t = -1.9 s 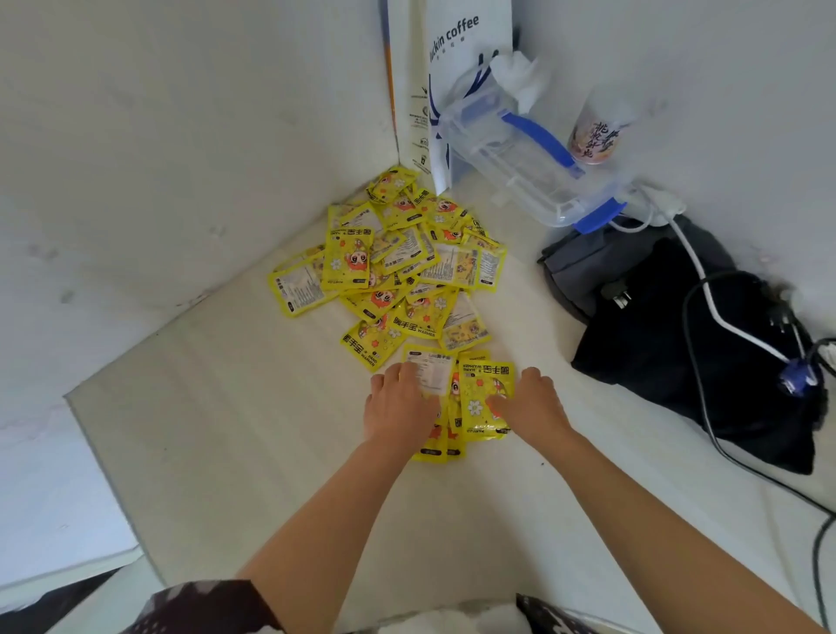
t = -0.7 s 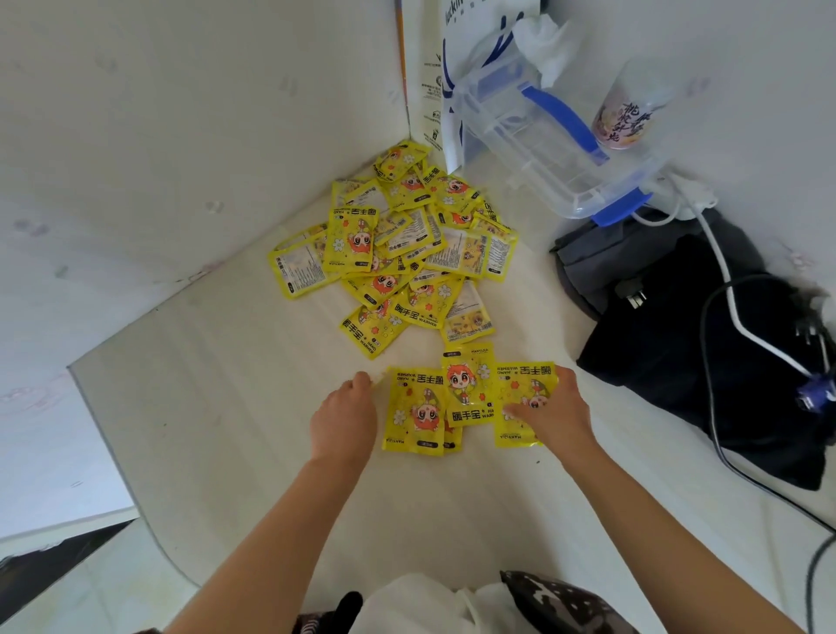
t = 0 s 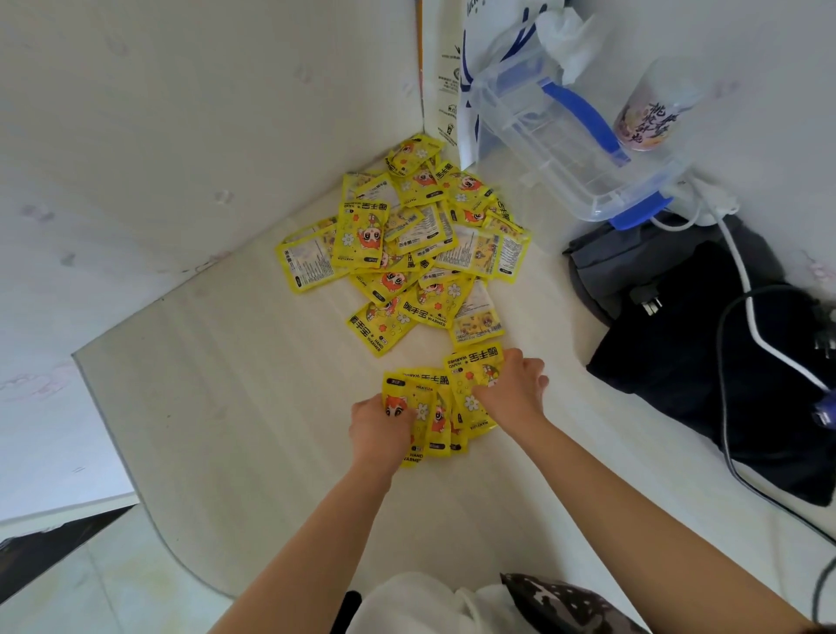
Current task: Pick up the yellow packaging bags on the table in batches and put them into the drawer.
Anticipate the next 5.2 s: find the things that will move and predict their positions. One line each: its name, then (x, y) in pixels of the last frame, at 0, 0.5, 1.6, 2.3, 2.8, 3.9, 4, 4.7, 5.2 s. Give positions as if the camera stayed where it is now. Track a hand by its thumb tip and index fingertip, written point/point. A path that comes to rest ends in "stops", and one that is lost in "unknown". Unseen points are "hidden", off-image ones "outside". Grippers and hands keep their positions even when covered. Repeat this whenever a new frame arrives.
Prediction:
bunch of yellow packets: (408, 408) (405, 414) (424, 419) (438, 422) (410, 438) outside outside outside outside
bunch of yellow packets: (478, 382) (478, 386) (495, 323) (488, 336) (525, 369) outside outside outside outside
left hand: (415, 406)/(418, 407) (411, 413)/(409, 404) (425, 420)/(425, 408) (442, 418)/(430, 402) (414, 443)/(408, 428) outside/(273, 626) outside outside outside
right hand: (472, 385)/(502, 360) (473, 384)/(497, 357) (496, 312)/(494, 305) (491, 322)/(488, 319) (533, 364)/(533, 358) outside outside outside outside

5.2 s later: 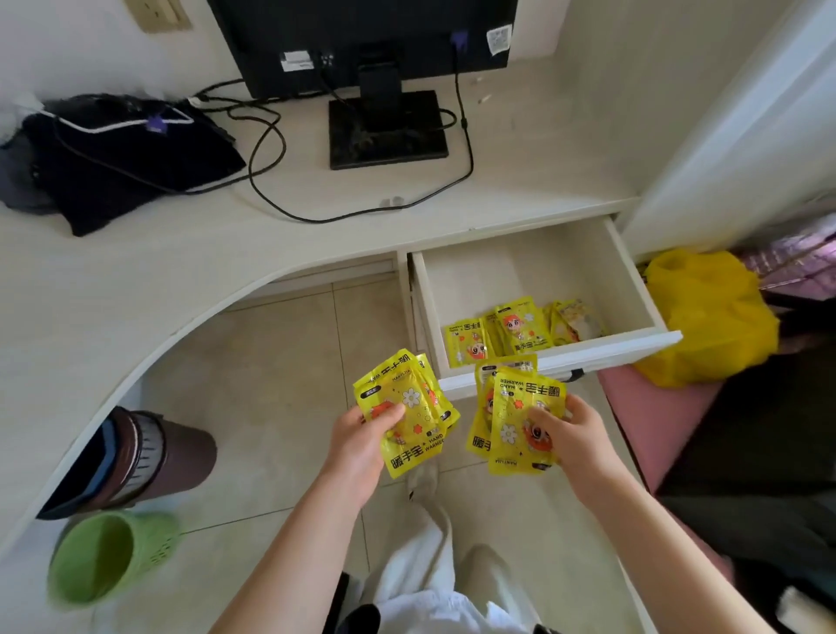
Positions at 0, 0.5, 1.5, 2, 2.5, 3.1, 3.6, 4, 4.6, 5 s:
bunch of yellow packets: (405, 409) (461, 322) (518, 280) (522, 286) (521, 289) (521, 289) (521, 289) hidden hidden hidden
bunch of yellow packets: (520, 416) (564, 325) (574, 279) (564, 290) (563, 287) (563, 287) (563, 287) hidden hidden hidden
left hand: (405, 413)/(403, 402) (461, 323)/(458, 314) (524, 279)/(511, 281) (520, 293)/(507, 286) (509, 301)/(498, 299) (407, 420)/(392, 411) (267, 613)/(256, 601) outside outside outside
right hand: (528, 409)/(531, 401) (570, 311)/(574, 304) (579, 272)/(578, 266) (579, 291)/(579, 291) (580, 281)/(570, 269) (454, 346)/(435, 338) (324, 482)/(305, 471) (190, 497)/(174, 487) outside outside

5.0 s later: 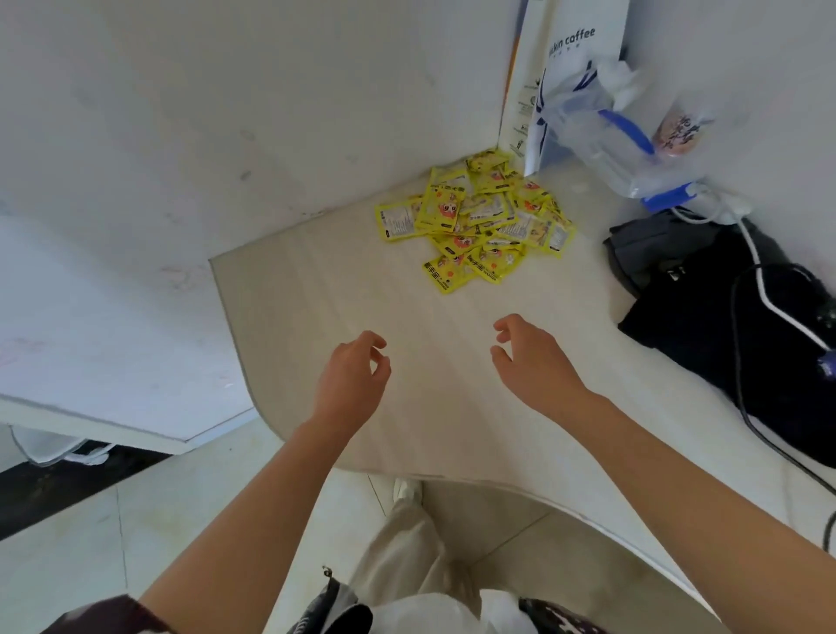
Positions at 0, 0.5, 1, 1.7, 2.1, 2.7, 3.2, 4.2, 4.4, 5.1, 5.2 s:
bunch of yellow packets: (400, 218) (400, 218) (400, 218) (407, 228) (402, 232) (409, 202) (409, 210) (403, 214) (401, 217) (435, 193) (442, 194)
bunch of yellow packets: (441, 207) (441, 207) (441, 207) (441, 207) (448, 209) (498, 188) (494, 188) (490, 196) (492, 199) (514, 212) (512, 209)
left hand: (383, 355)/(382, 343) (370, 249)/(372, 246) (389, 210)/(392, 206) (412, 222)/(403, 206) (398, 231)/(393, 214) (403, 198)/(405, 191) (401, 205)/(396, 195) (394, 210)/(392, 201) (393, 213)/(389, 203) (437, 193)/(432, 190) (444, 192)/(438, 189)
right hand: (497, 343)/(498, 324) (487, 268)/(492, 259) (468, 204)/(473, 204) (437, 210)/(467, 187) (445, 216)/(454, 209) (500, 194)/(511, 192) (503, 194)/(509, 189) (499, 199)/(502, 190) (501, 203)/(503, 199) (514, 213)/(519, 217) (513, 213)/(517, 213)

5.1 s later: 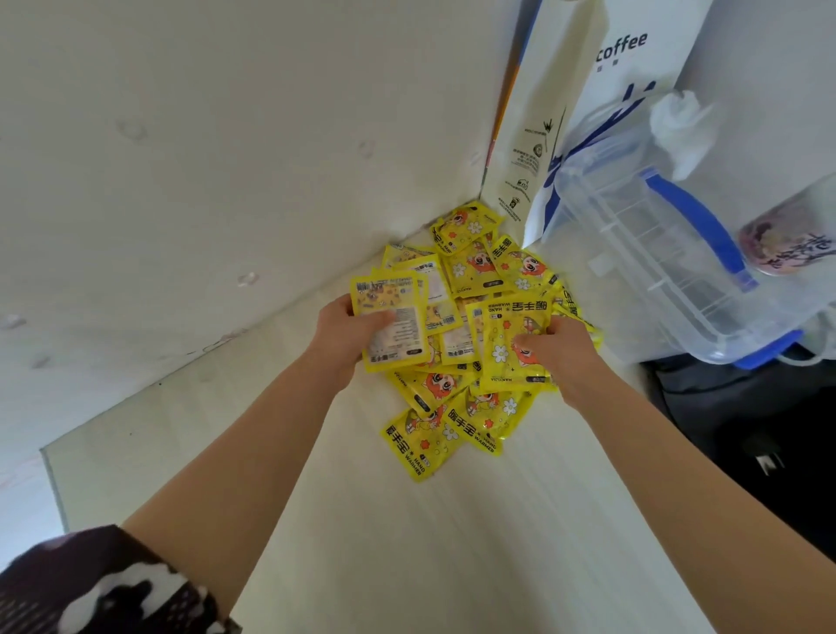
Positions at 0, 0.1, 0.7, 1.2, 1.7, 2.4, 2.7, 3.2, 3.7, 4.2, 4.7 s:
bunch of yellow packets: (392, 318) (404, 311) (412, 306) (396, 327) (381, 492) outside outside outside outside outside outside
bunch of yellow packets: (515, 342) (512, 341) (508, 351) (512, 364) (540, 494) outside outside outside outside outside outside
left hand: (395, 319)/(387, 304) (407, 310)/(396, 296) (415, 307)/(402, 298) (396, 326)/(380, 320) (383, 477)/(369, 451) outside outside outside outside outside outside
right hand: (515, 341)/(521, 341) (514, 341)/(519, 339) (509, 348)/(513, 341) (516, 359)/(519, 350) (543, 497)/(546, 468) outside outside outside outside outside outside

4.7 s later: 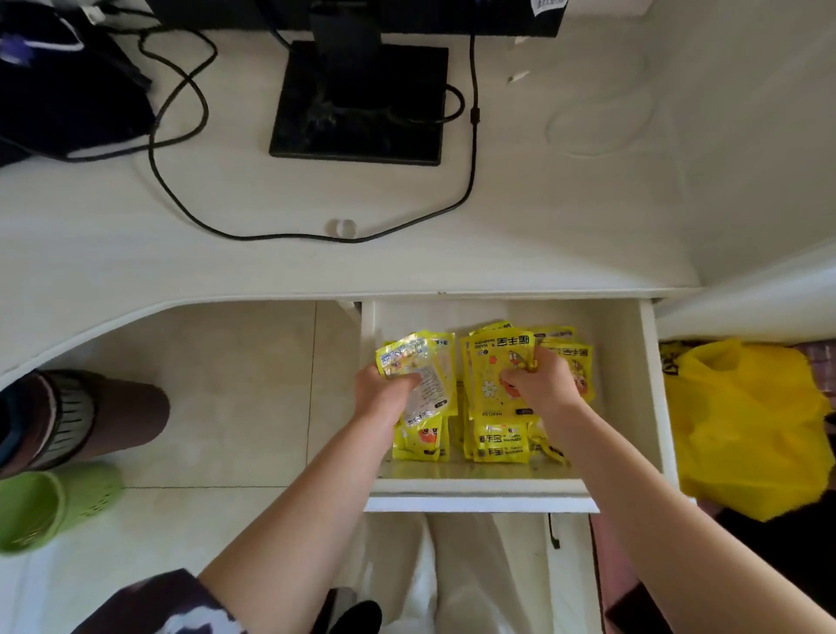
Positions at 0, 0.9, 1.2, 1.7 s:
bunch of yellow packets: (418, 375) (426, 346) (428, 346) (416, 370)
bunch of yellow packets: (500, 375) (471, 351) stops
left hand: (421, 373)/(407, 369) (412, 352)/(397, 347) (421, 364)/(404, 345) (351, 459)/(348, 434)
right hand: (510, 378)/(514, 369) (506, 356)/(497, 343) (511, 361)/(500, 352) (450, 414)/(441, 402)

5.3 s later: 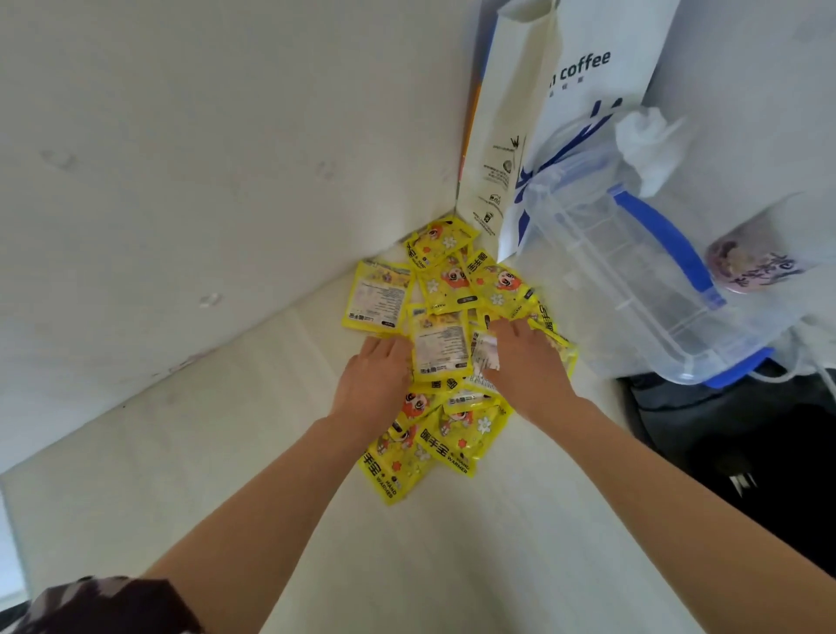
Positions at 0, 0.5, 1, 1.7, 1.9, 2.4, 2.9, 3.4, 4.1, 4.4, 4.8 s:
bunch of yellow packets: (384, 381) (380, 394) (347, 380) (382, 306) (388, 310) (377, 317) (355, 332) (376, 398) (390, 408) (384, 410) (380, 411)
bunch of yellow packets: (494, 356) (488, 402) (475, 375) (437, 349) (424, 348) (428, 347) (443, 355) (537, 406) (546, 387) (544, 377) (536, 370)
left hand: (399, 366)/(406, 344) (359, 412)/(358, 364) (342, 385)/(337, 365) (363, 305)/(349, 296) (371, 308)/(360, 297) (366, 313)/(354, 306) (355, 331)/(340, 325) (367, 402)/(364, 388) (385, 406)/(378, 400) (380, 410)/(374, 408) (378, 413)/(374, 411)
right hand: (485, 366)/(494, 328) (478, 400)/(487, 363) (462, 363)/(477, 347) (441, 335)/(456, 332) (438, 335)/(452, 335) (447, 339)/(458, 338) (453, 347)/(461, 346) (546, 409)/(550, 402) (560, 377)/(567, 380) (557, 373)/(567, 373) (545, 371)/(552, 373)

